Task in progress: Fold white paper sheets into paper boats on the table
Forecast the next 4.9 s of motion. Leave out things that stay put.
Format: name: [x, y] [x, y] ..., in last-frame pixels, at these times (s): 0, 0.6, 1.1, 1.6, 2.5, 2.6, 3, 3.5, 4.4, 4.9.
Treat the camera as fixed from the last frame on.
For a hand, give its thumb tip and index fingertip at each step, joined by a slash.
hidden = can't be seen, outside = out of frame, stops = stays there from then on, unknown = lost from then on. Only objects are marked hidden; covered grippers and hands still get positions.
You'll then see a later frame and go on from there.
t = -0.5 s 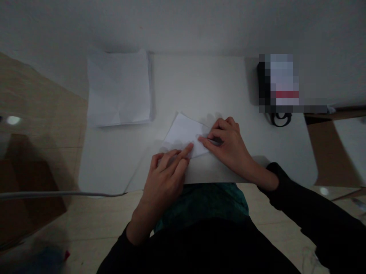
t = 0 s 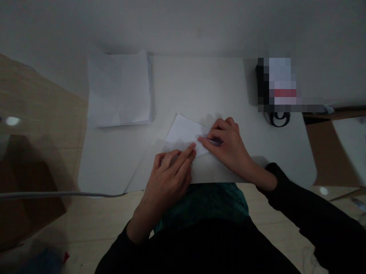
folded white paper sheet: [188, 137] [189, 138] [191, 139] [194, 143] [195, 145] [196, 146] [193, 149] [190, 147] [189, 146] [188, 152]
left hand: [188, 168]/[195, 152] [198, 175]/[194, 157] [181, 171]/[194, 156] [185, 175]/[195, 160] [182, 178]/[196, 159] [182, 178]/[196, 159] [181, 179]/[195, 158] [178, 180]/[193, 168] [175, 177]/[194, 169] [181, 192]/[192, 180]
right hand: [199, 138]/[207, 146] [202, 162]/[201, 151] [204, 163]/[196, 154] [226, 152]/[220, 145] [200, 175]/[191, 168] [198, 177]/[190, 170] [216, 171]/[206, 167] [202, 143]/[202, 141] [198, 137]/[201, 141] [209, 167]/[195, 168]

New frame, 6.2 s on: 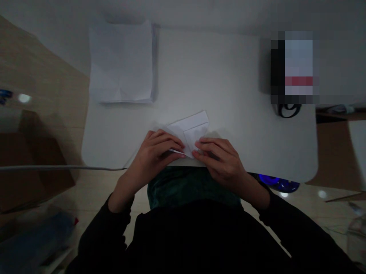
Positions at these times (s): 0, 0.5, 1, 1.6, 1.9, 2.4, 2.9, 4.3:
folded white paper sheet: [188, 137] [188, 134] [188, 135] [188, 135] [189, 135] [191, 136] [196, 132] [194, 130]
left hand: [185, 155]/[184, 154] [187, 147]/[181, 144] [184, 142]/[179, 141] [186, 138]/[179, 137] [189, 137]/[180, 136] [187, 161]/[186, 141] [194, 156]/[196, 155] [185, 147]/[190, 142]
right hand: [202, 158]/[189, 157] [202, 161]/[191, 155] [202, 167]/[191, 159] [204, 171]/[198, 170] [203, 172]/[190, 163] [201, 143]/[203, 133] [215, 152]/[208, 156] [206, 136]/[210, 147]

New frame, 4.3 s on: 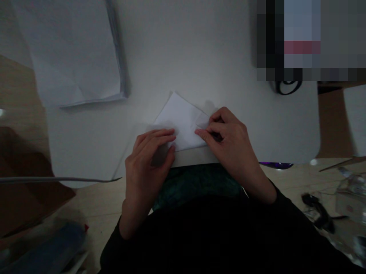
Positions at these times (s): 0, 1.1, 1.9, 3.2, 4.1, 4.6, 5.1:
folded white paper sheet: [182, 126] [180, 124] [180, 126] [181, 129] [179, 132] [176, 143] [180, 140]
left hand: [174, 147]/[178, 140] [180, 162]/[190, 144] [177, 161]/[189, 147] [164, 159]/[182, 148] [162, 159]/[179, 147] [157, 171]/[171, 164] [177, 149]/[171, 147]
right hand: [197, 130]/[203, 142] [197, 126]/[202, 141] [198, 135]/[197, 128] [192, 161]/[182, 153] [192, 161]/[178, 153] [199, 153]/[183, 156] [201, 153]/[184, 156]

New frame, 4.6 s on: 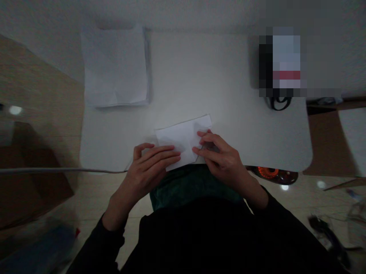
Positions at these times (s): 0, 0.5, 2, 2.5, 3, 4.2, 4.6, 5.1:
folded white paper sheet: [186, 142] [189, 140] [189, 137] [190, 137] [189, 136] [185, 137] [188, 136] [195, 128]
left hand: [167, 165]/[180, 159] [186, 148]/[181, 146] [187, 137]/[181, 138] [188, 136]/[181, 137] [186, 135]/[178, 135] [180, 165]/[180, 149] [181, 157]/[187, 144] [189, 151]/[193, 136]
right hand: [205, 152]/[191, 153] [206, 153]/[192, 153] [204, 167]/[191, 161] [203, 166]/[190, 157] [199, 160]/[187, 153] [201, 151]/[184, 150] [202, 150]/[186, 149] [198, 149]/[191, 139]

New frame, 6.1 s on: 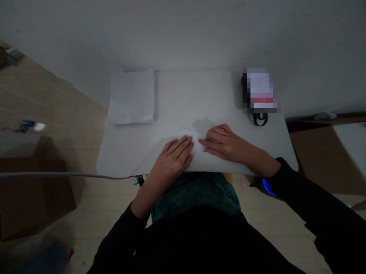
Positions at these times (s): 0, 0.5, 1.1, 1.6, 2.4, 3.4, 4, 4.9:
folded white paper sheet: [194, 145] [190, 143] [187, 138] [186, 137] [187, 138] [187, 142] [181, 146] [197, 148]
left hand: [191, 157]/[195, 145] [187, 154]/[193, 143] [185, 142]/[186, 143] [188, 140]/[184, 137] [187, 141]/[189, 133] [173, 151]/[187, 146] [162, 167]/[171, 155] [185, 150]/[173, 132]
right hand: [205, 150]/[199, 143] [197, 147]/[191, 145] [189, 141]/[191, 142] [189, 141]/[193, 137] [190, 142]/[191, 134] [204, 139]/[193, 140] [186, 155]/[185, 141] [209, 146]/[205, 150]

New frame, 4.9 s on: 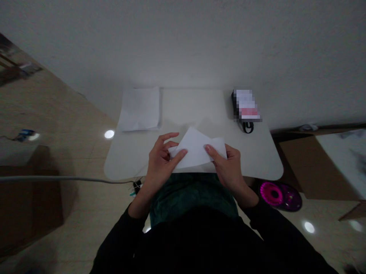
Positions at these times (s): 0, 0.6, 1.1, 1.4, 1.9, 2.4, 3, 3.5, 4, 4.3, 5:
folded white paper sheet: [196, 149] [192, 160] [192, 160] [192, 158] [193, 157] [193, 158] [195, 160] [192, 158] [192, 161] [195, 164] [204, 80]
left hand: [186, 150]/[177, 135] [190, 172]/[193, 156] [186, 164]/[185, 164] [187, 162]/[184, 162] [191, 161]/[188, 157] [193, 161]/[188, 156] [192, 164]/[192, 164] [190, 174]/[194, 165] [172, 175]/[179, 169] [185, 178]/[189, 172] [201, 81]/[194, 87]
right hand: [206, 147]/[203, 152] [196, 174]/[192, 156] [198, 163]/[197, 163] [196, 161]/[199, 162] [194, 161]/[199, 161] [194, 159]/[200, 161] [198, 172]/[193, 164] [198, 173]/[191, 165] [214, 171]/[208, 163] [210, 175]/[207, 174] [212, 97]/[209, 101]

